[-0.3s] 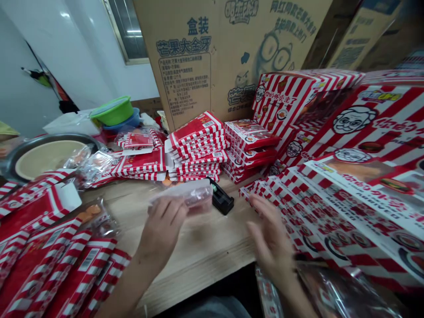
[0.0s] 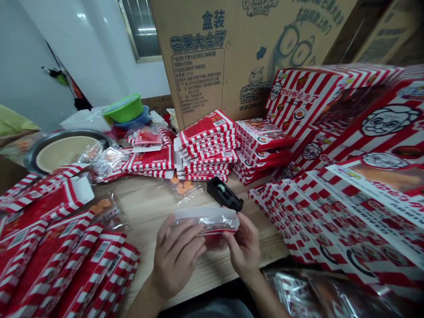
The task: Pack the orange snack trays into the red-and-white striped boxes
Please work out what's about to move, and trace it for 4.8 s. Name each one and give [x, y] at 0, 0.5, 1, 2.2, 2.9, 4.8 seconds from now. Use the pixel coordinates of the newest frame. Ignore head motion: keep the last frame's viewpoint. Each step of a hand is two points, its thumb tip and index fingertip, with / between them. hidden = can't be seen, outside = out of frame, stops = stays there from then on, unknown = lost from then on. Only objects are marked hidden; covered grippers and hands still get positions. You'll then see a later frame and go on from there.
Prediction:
red-and-white striped snack box: [207, 228] [200, 236] [202, 237] [205, 239] [207, 229] [262, 133]
red-and-white striped snack box: [204, 127] [204, 127] [204, 127] [204, 127] [204, 127] [186, 134]
left hand: [193, 240]/[200, 235] [183, 231]/[193, 219] [186, 242]/[198, 236] [184, 248]/[190, 241] [197, 240]/[199, 238] [153, 152]/[158, 152]
right hand: [224, 229]/[231, 212] [227, 221]/[224, 204] [212, 231]/[216, 226] [240, 201]/[239, 206] [235, 230]/[239, 208] [244, 222]/[258, 204]

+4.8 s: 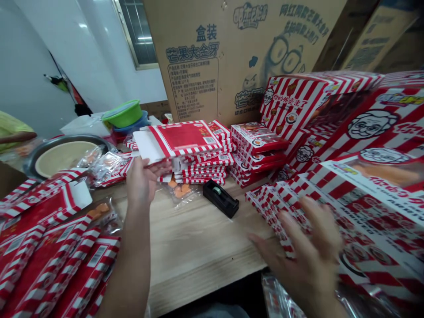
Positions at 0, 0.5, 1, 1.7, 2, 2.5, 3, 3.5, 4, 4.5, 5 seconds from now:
red-and-white striped snack box: [180, 140] [206, 238] [189, 265] [184, 268] [184, 268] [184, 268] [195, 265] [200, 278] [202, 279] [209, 283] [207, 282]
clear-wrapped orange snack tray: [103, 216] [103, 216] [103, 216] [141, 222] [172, 226] [183, 235] [230, 216] [213, 183] [202, 200] [210, 204] [201, 219]
left hand: [150, 156]/[155, 156] [165, 202]/[168, 205] [146, 203]/[140, 203] unknown
right hand: [238, 224]/[250, 206] [235, 235]/[237, 219] [217, 255]/[214, 247] [221, 241]/[218, 236] [210, 223]/[214, 201] [249, 216]/[252, 194] [257, 230]/[247, 227] [220, 198]/[216, 199] [222, 216]/[215, 210] [227, 178]/[230, 162] [220, 200]/[214, 198]

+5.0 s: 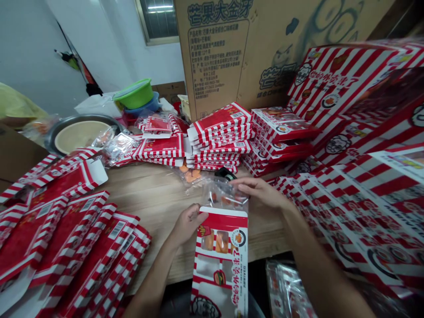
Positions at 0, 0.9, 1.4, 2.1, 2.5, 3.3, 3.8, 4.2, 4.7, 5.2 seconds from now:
red-and-white striped snack box: [221, 262] [218, 264] [223, 230] [201, 212] [208, 213] [205, 217] [204, 218] [204, 215] [207, 213] [214, 217]
clear-wrapped orange snack tray: [224, 203] [215, 252] [208, 233] [199, 205] [209, 215] hidden hidden hidden hidden hidden
left hand: [206, 213]/[200, 220] [206, 214]/[203, 220] [223, 216]/[205, 182] [171, 206]/[175, 199] [186, 207]/[189, 197] [194, 228]/[205, 222] [190, 229]/[201, 218] [191, 218]/[200, 216] [193, 221]/[199, 221] [195, 221]/[196, 224]
right hand: [237, 187]/[229, 184] [233, 222]/[233, 227] [243, 202]/[254, 230] [226, 208]/[221, 198] [232, 214]/[232, 193] [221, 213]/[221, 210] [226, 231]/[217, 226] [226, 221]/[220, 220] [224, 218]/[215, 220] [246, 185]/[247, 190]

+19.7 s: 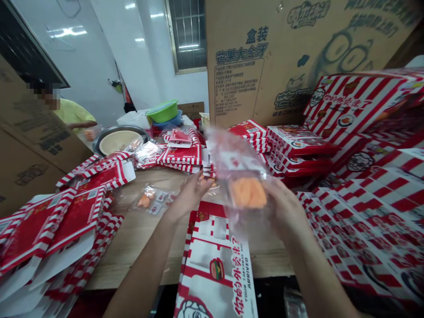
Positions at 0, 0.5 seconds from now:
red-and-white striped snack box: [215, 263] [223, 258]
left hand: [212, 185]/[211, 185] [205, 201]/[204, 203]
right hand: [259, 179]/[256, 175] [246, 194]/[239, 191]

